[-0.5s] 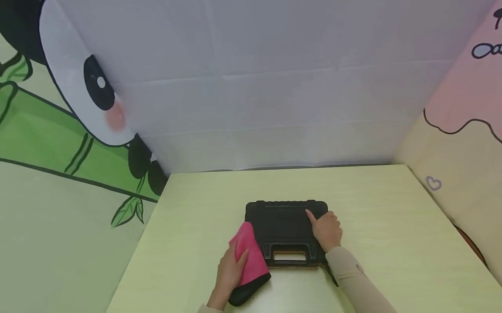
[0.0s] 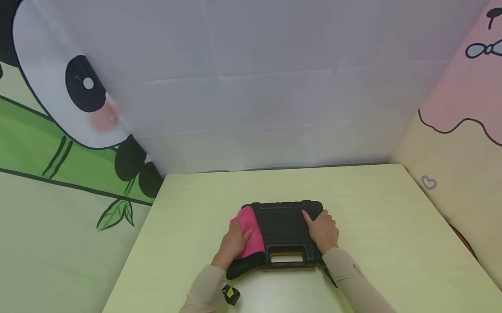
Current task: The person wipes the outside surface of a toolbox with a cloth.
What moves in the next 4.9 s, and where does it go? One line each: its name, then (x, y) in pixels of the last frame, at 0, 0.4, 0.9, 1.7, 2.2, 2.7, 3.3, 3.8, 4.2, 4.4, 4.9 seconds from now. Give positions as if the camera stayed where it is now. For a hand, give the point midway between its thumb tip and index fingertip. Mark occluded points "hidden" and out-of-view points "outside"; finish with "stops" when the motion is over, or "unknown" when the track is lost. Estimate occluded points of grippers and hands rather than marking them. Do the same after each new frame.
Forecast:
pink cloth with black trim: (247, 241) (258, 212) (259, 223) (249, 247) (251, 218) (253, 217) (255, 239) (260, 242) (257, 223) (256, 208) (257, 209)
left hand: (238, 225) (247, 203) (249, 213) (239, 225) (242, 202) (243, 201) (245, 219) (249, 220) (246, 205) (244, 194) (245, 194)
right hand: (306, 214) (316, 201) (317, 201) (310, 207) (310, 205) (311, 206) (313, 204) (314, 196) stops

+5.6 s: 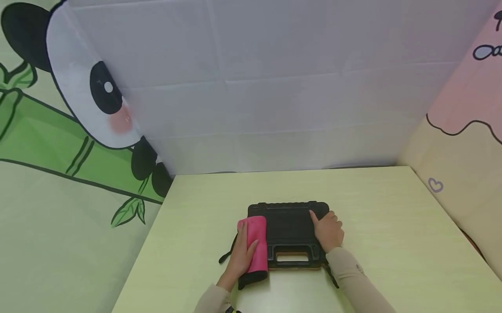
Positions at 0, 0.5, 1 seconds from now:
pink cloth with black trim: (253, 250) (254, 233) (254, 221)
left hand: (245, 229) (245, 215) (248, 205)

